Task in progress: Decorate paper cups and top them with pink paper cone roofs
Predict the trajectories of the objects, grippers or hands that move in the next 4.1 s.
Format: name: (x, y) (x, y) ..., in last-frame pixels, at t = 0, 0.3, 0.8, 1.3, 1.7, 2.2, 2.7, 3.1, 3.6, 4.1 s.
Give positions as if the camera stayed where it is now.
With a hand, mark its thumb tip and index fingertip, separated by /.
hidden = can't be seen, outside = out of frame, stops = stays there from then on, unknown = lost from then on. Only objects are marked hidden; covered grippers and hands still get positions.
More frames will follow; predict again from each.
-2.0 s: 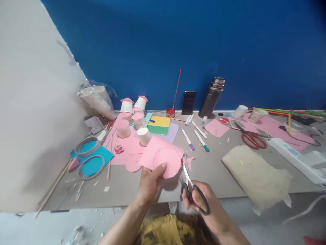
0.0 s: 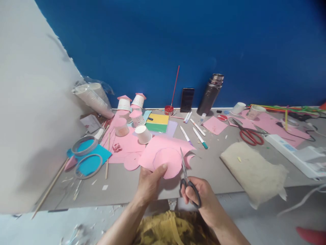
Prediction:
black-handled scissors: (186, 178) (185, 179) (184, 180) (183, 182) (183, 183) (184, 183) (183, 184) (183, 186) (183, 187) (183, 188)
pink paper sheet: (166, 144) (165, 144) (164, 143) (164, 144) (165, 143) (170, 145) (171, 146) (175, 148) (180, 152) (176, 152)
pink paper circle: (168, 163) (166, 163) (164, 162) (162, 163) (161, 163) (164, 167) (162, 167) (160, 168) (161, 172) (159, 172)
left hand: (167, 162)/(162, 148) (164, 162)/(160, 147) (162, 160)/(158, 146) (160, 161)/(156, 147) (159, 162)/(155, 146) (162, 167)/(160, 149) (162, 167)/(162, 152) (159, 168)/(161, 156) (159, 171)/(164, 159) (157, 173)/(164, 158)
right hand: (187, 188)/(185, 198) (186, 190)/(185, 199) (185, 192)/(185, 202) (184, 193)/(186, 204) (183, 195)/(184, 204) (185, 194)/(182, 203) (184, 197)/(183, 206) (179, 200)/(183, 206) (180, 205)/(185, 207) (178, 206)/(185, 210)

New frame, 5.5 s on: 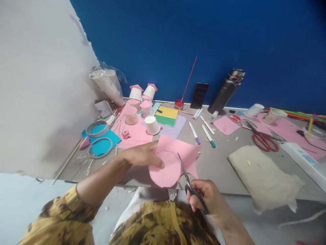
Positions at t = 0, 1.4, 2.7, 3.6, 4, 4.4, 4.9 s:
black-handled scissors: (188, 182) (189, 186) (189, 184) (188, 180) (188, 178) (190, 175) (192, 173)
pink paper sheet: (183, 150) (182, 156) (184, 157) (186, 160) (186, 161) (188, 162) (185, 170)
pink paper circle: (165, 169) (162, 173) (165, 169) (161, 168) (163, 167) (165, 164) (167, 158)
left hand: (164, 169)/(172, 158) (160, 175)/(160, 170) (170, 160)/(169, 160) (167, 157)/(163, 158) (168, 156)/(162, 156) (172, 153)/(164, 153) (175, 149)/(163, 149)
right hand: (184, 201)/(189, 202) (184, 206)/(190, 206) (184, 199)/(188, 202) (183, 202)/(187, 201) (186, 197)/(188, 198) (185, 195)/(188, 196) (186, 190)/(192, 193)

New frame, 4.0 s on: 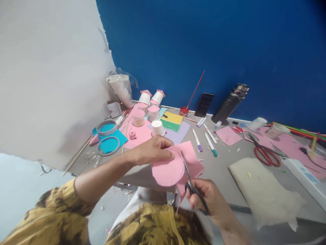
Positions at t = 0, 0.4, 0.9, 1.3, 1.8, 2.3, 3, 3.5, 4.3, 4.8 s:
black-handled scissors: (190, 182) (192, 179) (194, 177) (195, 177) (194, 174) stops
pink paper sheet: (190, 165) (190, 167) (185, 174) (180, 177) (177, 179) (176, 176) (177, 176) (176, 178) stops
pink paper circle: (169, 169) (171, 165) (174, 161) (172, 157) (173, 155) (176, 152) stops
left hand: (174, 159)/(168, 158) (178, 156)/(170, 156) (181, 153)/(170, 152) (182, 148)/(168, 148) (182, 148)/(168, 146) (179, 147)/(166, 146) (183, 143)/(165, 143) (181, 146)/(169, 145) (182, 144)/(171, 144) (181, 147)/(170, 145)
right hand: (188, 200)/(188, 202) (187, 198)/(189, 200) (188, 193)/(193, 197) (188, 191)/(194, 196) (188, 188)/(193, 194) (190, 187)/(196, 191) (190, 188)/(197, 192) (190, 186)/(195, 191) (190, 186)/(196, 191) (191, 188)/(196, 192)

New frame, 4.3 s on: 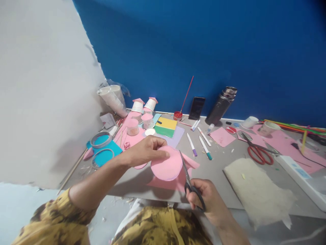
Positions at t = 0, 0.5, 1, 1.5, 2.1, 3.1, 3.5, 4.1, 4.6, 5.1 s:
black-handled scissors: (188, 180) (188, 181) (188, 182) (191, 173) (188, 138) (174, 149) (173, 148) (175, 149) stops
pink paper circle: (167, 164) (166, 165) (167, 167) (167, 163) (173, 144) (166, 133) stops
left hand: (171, 156)/(161, 157) (171, 159)/(161, 157) (171, 162)/(161, 159) (171, 157)/(162, 156) (173, 137)/(166, 144) (166, 133)/(166, 134) (167, 136)/(167, 137) stops
right hand: (182, 197)/(189, 201) (184, 198)/(189, 202) (183, 202)/(190, 204) (184, 183)/(195, 190) (177, 145)/(181, 142) (174, 154)/(178, 160) (173, 154)/(177, 161) (172, 158)/(181, 162) stops

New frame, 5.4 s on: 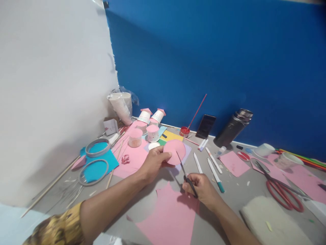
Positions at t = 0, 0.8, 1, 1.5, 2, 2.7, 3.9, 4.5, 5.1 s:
black-handled scissors: (185, 175) hidden hidden hidden (180, 187) stops
pink paper circle: (174, 152) (185, 169) (185, 170) (188, 174) (188, 170) (187, 168) (184, 165) (184, 163) (187, 162)
left hand: (175, 154)/(174, 154) (186, 170)/(185, 171) (185, 173)/(184, 173) (185, 178)/(181, 180) (187, 174)/(182, 176) (186, 172)/(182, 173) stops

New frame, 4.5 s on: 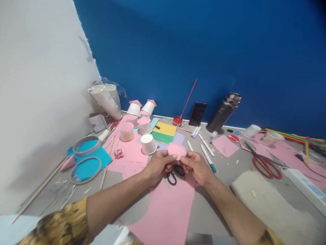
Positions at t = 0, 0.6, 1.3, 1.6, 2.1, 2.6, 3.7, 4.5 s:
pink paper circle: (177, 151) (179, 150) (181, 151) (181, 151) (180, 151) (180, 150) (185, 164) (187, 172)
left hand: (179, 155)/(175, 160) (180, 157)/(176, 161) (181, 159)/(175, 163) (178, 155)/(173, 157) (180, 159)/(175, 160) (179, 155)/(173, 160) (183, 163)/(176, 167) (186, 166)/(179, 172)
right hand: (180, 157)/(181, 161) (178, 158)/(180, 161) (183, 154)/(185, 162) (184, 155)/(187, 161) (180, 155)/(181, 157) (184, 153)/(181, 155) (182, 160)/(185, 164) (184, 158)/(189, 166)

